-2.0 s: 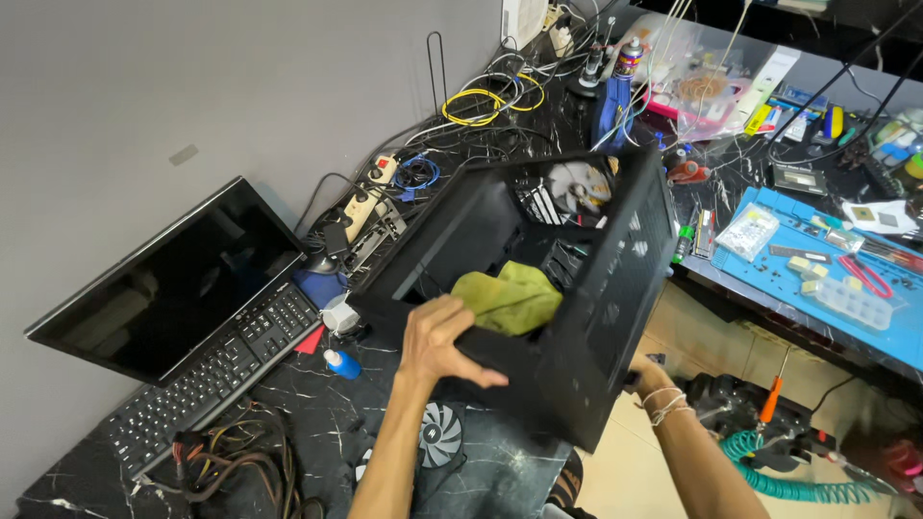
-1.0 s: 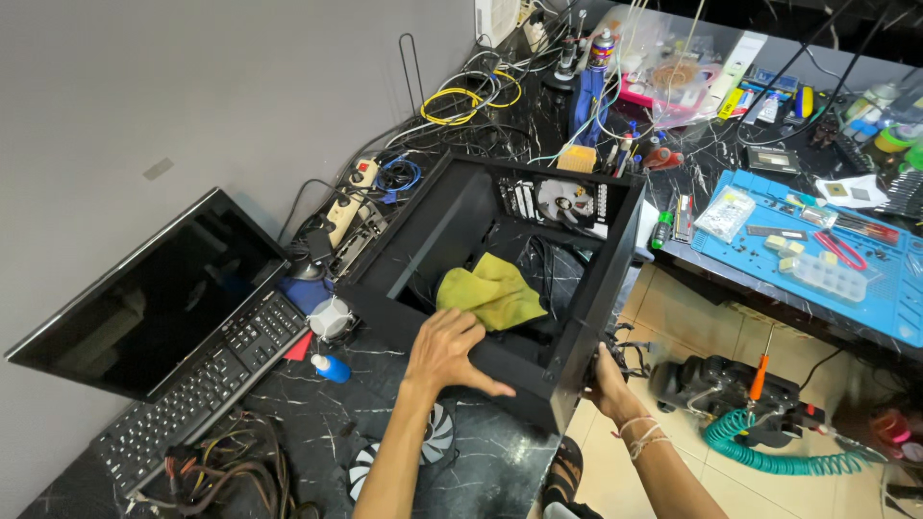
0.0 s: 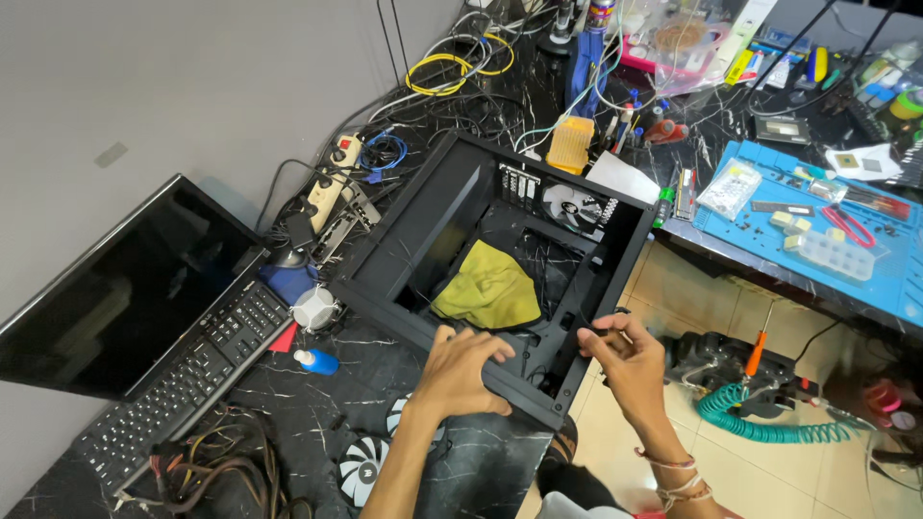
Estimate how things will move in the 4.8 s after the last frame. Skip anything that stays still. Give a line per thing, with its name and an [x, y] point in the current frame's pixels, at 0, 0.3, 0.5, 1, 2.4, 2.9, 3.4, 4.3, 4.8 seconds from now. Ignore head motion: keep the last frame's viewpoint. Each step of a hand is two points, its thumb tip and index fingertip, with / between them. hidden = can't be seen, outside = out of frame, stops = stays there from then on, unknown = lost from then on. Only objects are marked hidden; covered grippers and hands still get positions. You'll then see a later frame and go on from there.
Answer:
yellow-green cloth: [487, 288] [487, 288] [487, 288] [505, 289] [520, 217] [451, 340] [405, 459] outside outside
black case fan with white blades: [366, 470] [366, 470] [366, 470] [366, 470] [366, 470] [366, 470] [366, 470] [357, 477] [431, 456]
left hand: [510, 422]/[509, 372] [525, 357]/[520, 339] [542, 314]/[532, 303] [495, 295]/[487, 291] [510, 256]/[486, 262] [422, 371]/[397, 344] outside/[372, 480] [395, 513]/[336, 462] outside/[347, 462]
right hand: [585, 340]/[597, 332] [577, 275]/[589, 270] [557, 254]/[560, 235] [557, 271]/[548, 274] [559, 204]/[578, 213] [467, 349]/[452, 302] [400, 452]/[414, 457] [431, 502]/[431, 501] [474, 434]/[469, 436]

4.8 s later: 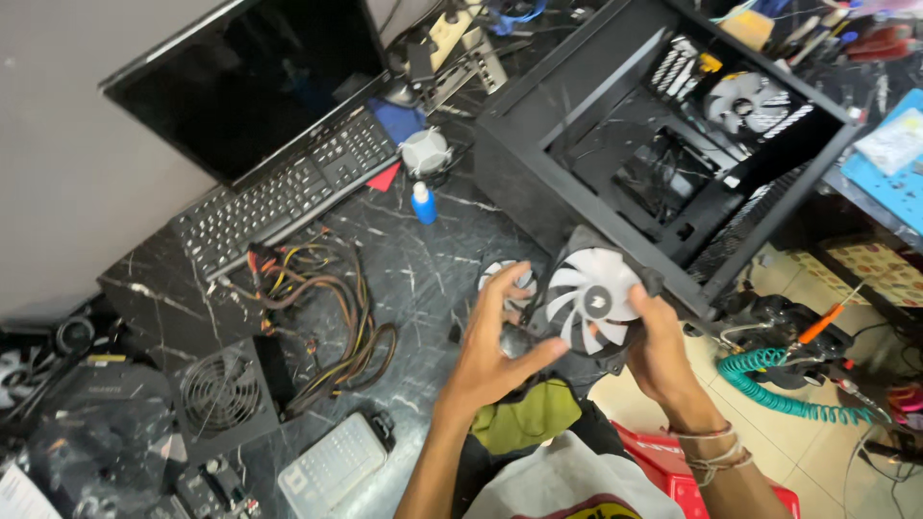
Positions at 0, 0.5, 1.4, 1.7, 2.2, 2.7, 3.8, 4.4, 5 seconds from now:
black case fan with white blades: [596, 300] [727, 201] [835, 134] [801, 134] [769, 157] [762, 130] [739, 139] [747, 152] [739, 171]
left hand: [563, 351]/[532, 276] [680, 244]/[669, 229] [833, 146]/[840, 156] [778, 157]/[805, 114] [764, 156]/[717, 125] [750, 141]/[717, 111] [742, 153]/[716, 131] [756, 160]/[732, 140] [769, 145]/[738, 143]
right hand: [631, 295]/[612, 299] [769, 264]/[751, 241] [889, 172]/[850, 152] [837, 179]/[812, 158] [825, 187]/[811, 159] [832, 135]/[834, 101] [786, 124]/[766, 94] [790, 132]/[754, 113] [763, 137]/[748, 122]

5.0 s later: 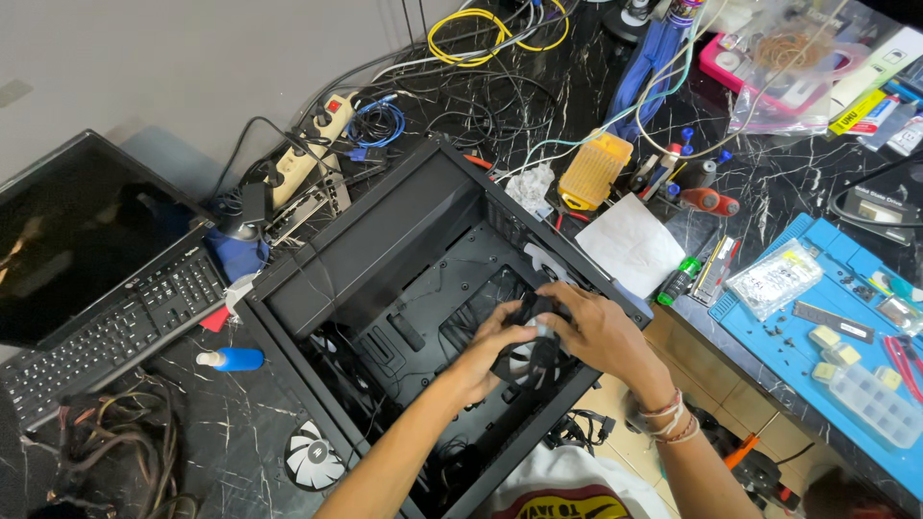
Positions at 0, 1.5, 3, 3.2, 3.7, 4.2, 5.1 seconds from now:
black case fan with white blades: [529, 353] [567, 349] [536, 340] stops
left hand: [542, 339]/[535, 317] [580, 372]/[566, 337] [533, 343]/[544, 306] [526, 354]/[539, 320] [557, 334]/[540, 341] [660, 376]/[660, 371] [691, 398]/[684, 384]
right hand: [546, 323]/[536, 301] [616, 314]/[610, 305] [625, 328]/[639, 310] [626, 327]/[639, 311] [646, 328]/[641, 335] [705, 412]/[707, 414] [792, 408]/[784, 395]

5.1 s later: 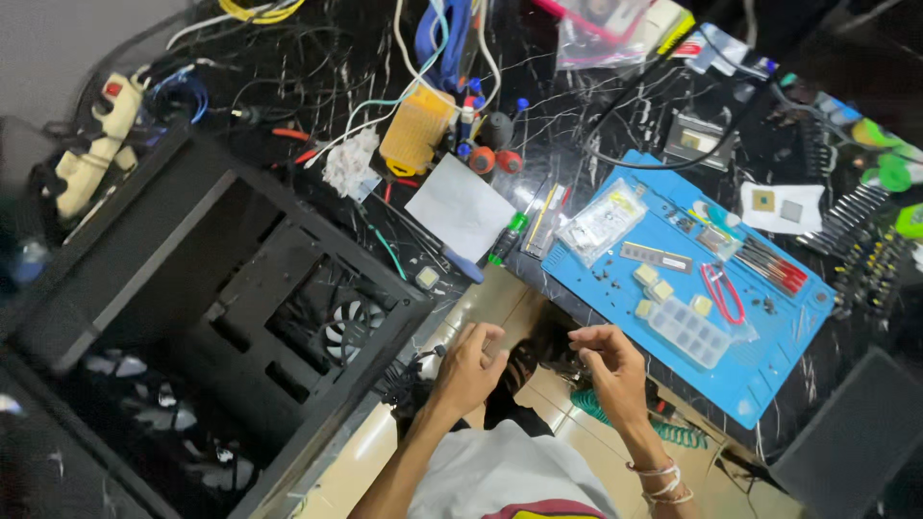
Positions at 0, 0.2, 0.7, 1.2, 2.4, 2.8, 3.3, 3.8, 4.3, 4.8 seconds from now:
small clear screw box: [427, 277] [427, 277] [425, 275] [431, 253] [629, 322] [655, 334] [671, 325] [675, 321] [681, 332] [682, 324]
left hand: [504, 362]/[501, 348] [497, 343]/[484, 319] [482, 309]/[466, 309] [474, 300]/[432, 287] [612, 332]/[611, 324] [640, 347]/[641, 340] [654, 338]/[647, 335] [652, 339]/[656, 326] [653, 325]/[681, 321] [680, 320]/[671, 314]
right hand: [586, 360]/[577, 349] [550, 333]/[540, 321] [442, 291]/[420, 278] [441, 265]/[437, 257] [613, 341]/[625, 319] [641, 353]/[652, 341] [659, 346]/[664, 334] [663, 342]/[672, 329] [662, 343]/[681, 330] [661, 342]/[684, 333]

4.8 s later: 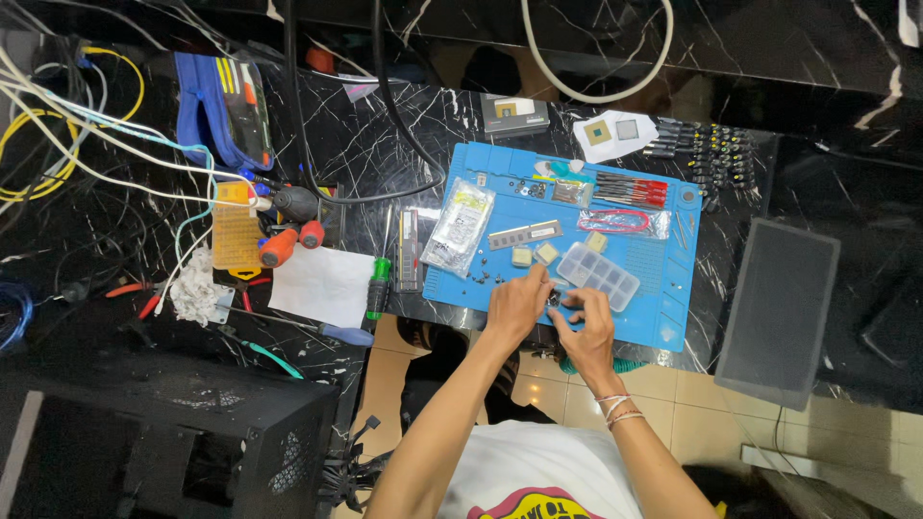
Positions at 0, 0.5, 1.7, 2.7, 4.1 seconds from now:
small clear screw box: [554, 298] [553, 299] [559, 298] [551, 292] [529, 319]
left hand: [555, 291]/[546, 289] [544, 307]/[554, 300] [540, 312]/[539, 308] [536, 316]/[537, 309] [289, 489]/[302, 472]
right hand: [554, 317]/[567, 300] [560, 310]/[559, 300] [555, 301]/[557, 303] [556, 305]/[559, 301] [278, 501]/[277, 496]

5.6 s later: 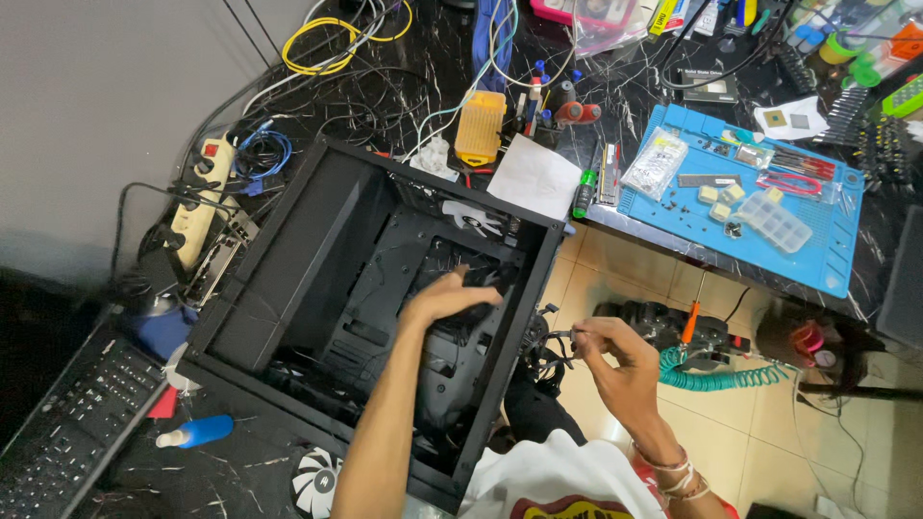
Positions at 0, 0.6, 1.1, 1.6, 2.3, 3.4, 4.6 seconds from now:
black case fan with white blades: [469, 300] [493, 313] [482, 304] [478, 325] [478, 313] [460, 289] [507, 299]
left hand: [499, 309]/[469, 279] [488, 361]/[520, 296] [516, 354]/[482, 262] [502, 303]/[472, 285] [470, 282]/[455, 275] [475, 255]/[473, 261] [533, 257]/[512, 291]
right hand: [579, 343]/[576, 337] [542, 354]/[537, 349] [541, 360]/[537, 355] [505, 375]/[499, 369] [520, 352]/[512, 350] [530, 342]/[525, 341] [579, 322]/[573, 322]

